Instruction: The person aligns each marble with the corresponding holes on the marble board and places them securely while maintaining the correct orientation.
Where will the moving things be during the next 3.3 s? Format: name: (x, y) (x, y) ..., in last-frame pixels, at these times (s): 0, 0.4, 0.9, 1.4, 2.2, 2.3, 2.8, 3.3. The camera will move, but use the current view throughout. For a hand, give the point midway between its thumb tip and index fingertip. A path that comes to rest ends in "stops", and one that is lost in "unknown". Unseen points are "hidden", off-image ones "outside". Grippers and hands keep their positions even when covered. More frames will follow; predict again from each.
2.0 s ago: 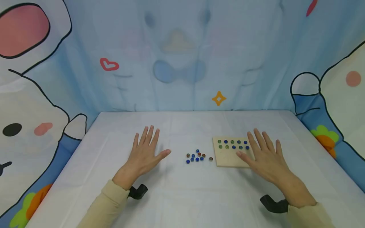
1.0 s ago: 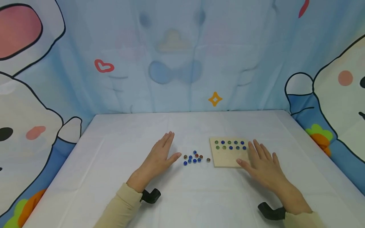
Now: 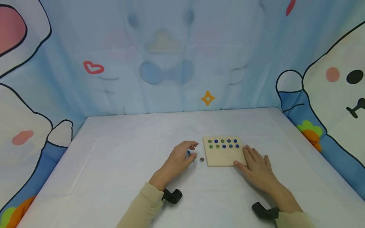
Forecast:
amber glass marble: (202, 160) (202, 160) (203, 159) (204, 159) (206, 158) (206, 157) (213, 152) (222, 151)
left hand: (207, 148) (213, 152) (214, 155) (214, 158) (216, 158) (216, 156) (223, 151) (232, 150)

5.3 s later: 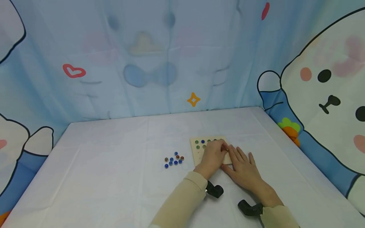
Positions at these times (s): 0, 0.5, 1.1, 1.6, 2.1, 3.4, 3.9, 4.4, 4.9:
left hand: (236, 148) (235, 148) (232, 147) (226, 147) (220, 147) (200, 148) (189, 147) (181, 148) (176, 150)

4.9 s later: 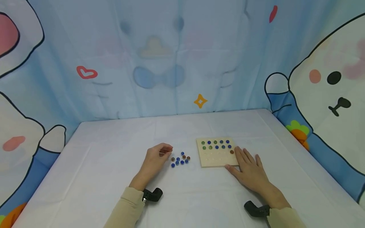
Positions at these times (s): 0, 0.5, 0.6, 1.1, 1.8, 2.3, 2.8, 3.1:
brown glass marble: (173, 159) (173, 159) (173, 159) (173, 158) (173, 156) (176, 153) (182, 152) hidden
left hand: (183, 150) (184, 154) (184, 155) (185, 156) (184, 153) (186, 151) (193, 150) unknown

